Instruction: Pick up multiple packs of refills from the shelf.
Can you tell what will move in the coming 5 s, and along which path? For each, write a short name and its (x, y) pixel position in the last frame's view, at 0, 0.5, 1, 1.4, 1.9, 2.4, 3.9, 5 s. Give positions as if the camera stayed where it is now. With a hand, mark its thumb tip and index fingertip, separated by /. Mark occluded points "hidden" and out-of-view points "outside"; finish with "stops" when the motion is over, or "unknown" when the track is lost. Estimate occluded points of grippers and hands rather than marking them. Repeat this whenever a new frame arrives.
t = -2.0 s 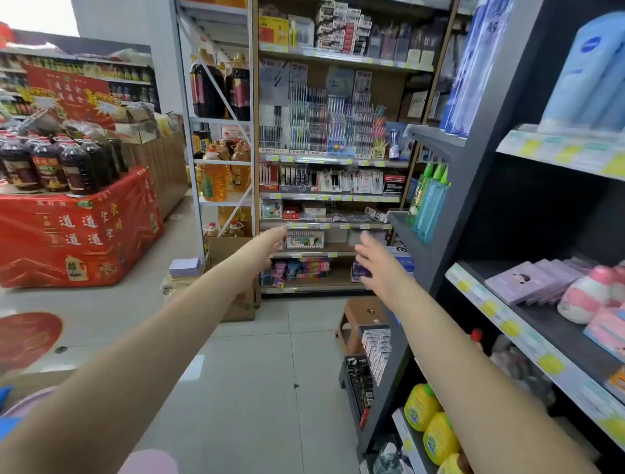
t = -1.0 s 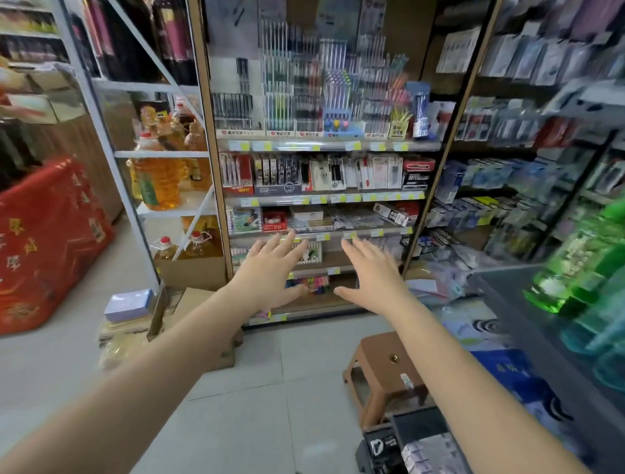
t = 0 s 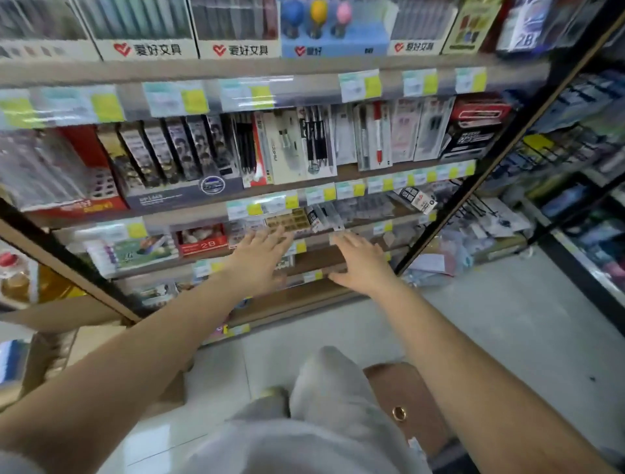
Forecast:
bunch of pen refill packs: hidden hidden hidden (327, 208) (330, 202) (331, 202) (346, 212) (387, 223)
left hand: (289, 272)/(293, 227) (315, 253)/(311, 221) (336, 225)/(319, 217) (341, 218)/(314, 203) (320, 224)/(316, 217) (317, 217)/(322, 218) (350, 213)/(338, 209) (383, 234)/(387, 223)
right hand: (326, 271)/(334, 229) (340, 250)/(339, 223) (347, 219)/(343, 205) (352, 210)/(348, 192) (381, 218)/(376, 199) (369, 209)/(363, 193) (343, 213)/(331, 194) (380, 218)/(378, 212)

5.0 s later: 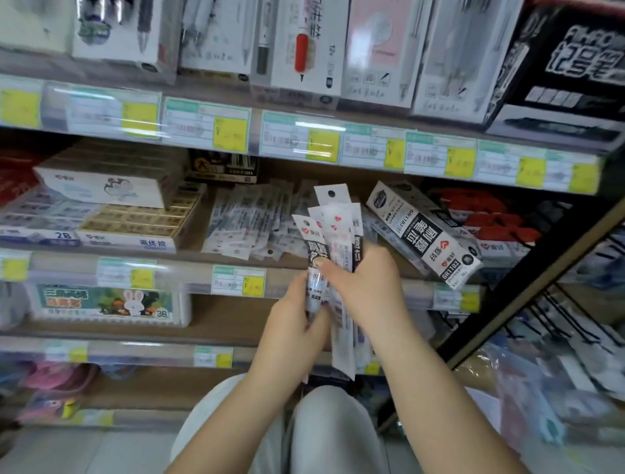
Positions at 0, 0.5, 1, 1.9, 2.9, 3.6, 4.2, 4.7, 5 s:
bunch of pen refill packs: (334, 274) (330, 288) (336, 277) (328, 288) (338, 276) (324, 279) (329, 285) stops
left hand: (323, 300)/(333, 273) (328, 300)/(322, 297) (325, 312)/(332, 291) (312, 279)/(334, 290) (334, 281)/(330, 272) (305, 276)/(316, 269) (314, 280)/(321, 272) (331, 295)/(340, 293) (335, 294)/(339, 282)
right hand: (318, 257)/(318, 241) (313, 258)/(314, 246) (323, 259)/(326, 256) (334, 254)/(337, 252) (335, 249)/(343, 245) (335, 247)/(333, 244) (338, 257)/(330, 245) (344, 252)/(346, 238) (337, 258)/(340, 242)

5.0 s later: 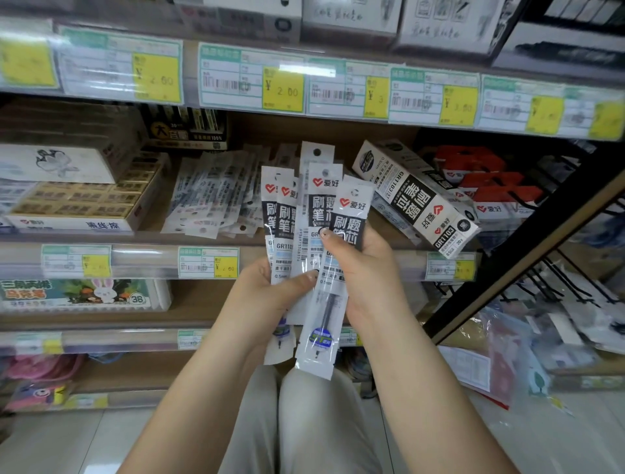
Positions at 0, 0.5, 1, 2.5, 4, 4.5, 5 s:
bunch of pen refill packs: (312, 262) (314, 268) (311, 262) (282, 284) (312, 281) (314, 278) (320, 276)
left hand: (315, 272)/(320, 259) (303, 255)/(323, 259) (283, 252)/(292, 274) (265, 236)/(276, 274) (314, 278)/(330, 271) (316, 271)/(334, 271) (330, 264)/(353, 272)
right hand: (316, 233)/(319, 214) (319, 236)/(319, 222) (325, 234)/(323, 219) (291, 316)/(287, 290) (317, 232)/(322, 220) (325, 228)/(328, 214) (333, 211)/(332, 213)

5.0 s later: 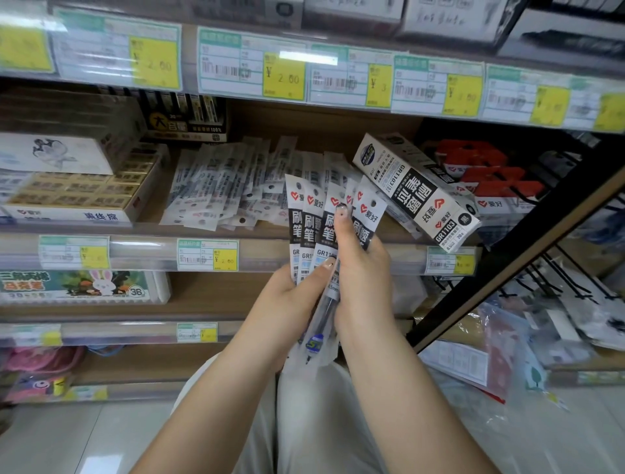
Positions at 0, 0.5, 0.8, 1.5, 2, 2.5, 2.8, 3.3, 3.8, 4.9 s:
bunch of pen refill packs: (320, 269) (317, 284) (320, 314) (322, 377) (337, 334) (358, 282) (357, 266) (340, 262) (330, 260) (329, 258)
left hand: (330, 257)/(353, 265) (324, 275)/(338, 264) (324, 300)/(346, 291) (361, 366)/(370, 357) (367, 345)/(385, 327) (378, 281)/(392, 276) (365, 266)/(376, 262) (342, 252)/(356, 242) (329, 249)/(346, 235) (332, 248)/(348, 236)
right hand: (333, 203)/(332, 206) (328, 227)/(333, 213) (332, 245)/(337, 227) (389, 258)/(362, 287) (385, 240)/(369, 255) (353, 234)/(356, 226) (362, 224)/(366, 219) (347, 227)/(354, 206) (343, 224)/(353, 205) (337, 225)/(339, 206)

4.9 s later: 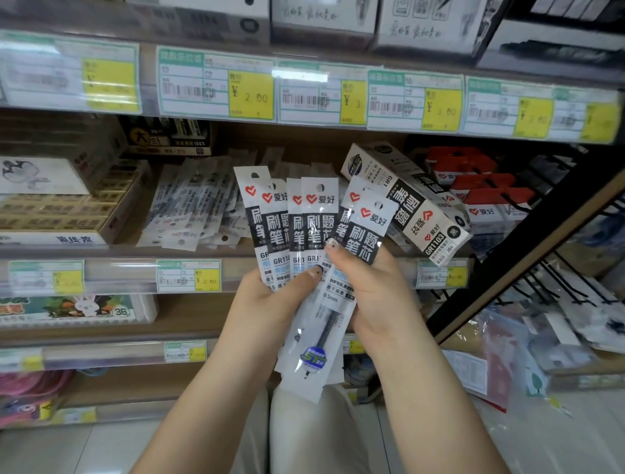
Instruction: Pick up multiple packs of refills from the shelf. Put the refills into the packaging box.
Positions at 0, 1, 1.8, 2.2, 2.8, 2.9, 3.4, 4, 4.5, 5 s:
bunch of pen refill packs: (312, 279) (312, 278) (223, 265) (255, 262) (304, 297) (306, 299) (305, 297) (302, 295) (301, 292) (325, 312)
left hand: (315, 268)/(330, 256) (324, 273)/(324, 259) (235, 253)/(237, 244) (270, 257)/(279, 240) (271, 276)/(318, 292) (276, 278)/(327, 297) (304, 301)/(323, 283) (306, 306)/(334, 289) (302, 300)/(329, 283) (337, 332)/(360, 315)
right hand: (321, 243)/(321, 224) (324, 248)/(332, 229) (281, 149)/(292, 136) (258, 190)/(256, 200) (315, 263)/(305, 247) (318, 264)/(308, 249) (316, 261)/(305, 244) (311, 258)/(299, 241) (310, 257)/(299, 243) (301, 286)/(291, 267)

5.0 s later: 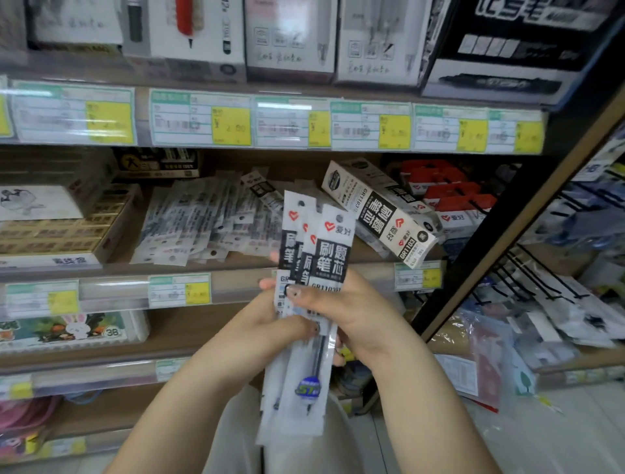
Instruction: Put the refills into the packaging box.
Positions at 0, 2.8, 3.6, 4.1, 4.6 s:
bunch of pen refill packs: (305, 313) hidden (328, 358) hidden hidden
black and white refill box: (383, 212) hidden (331, 359) (377, 298) (424, 236)

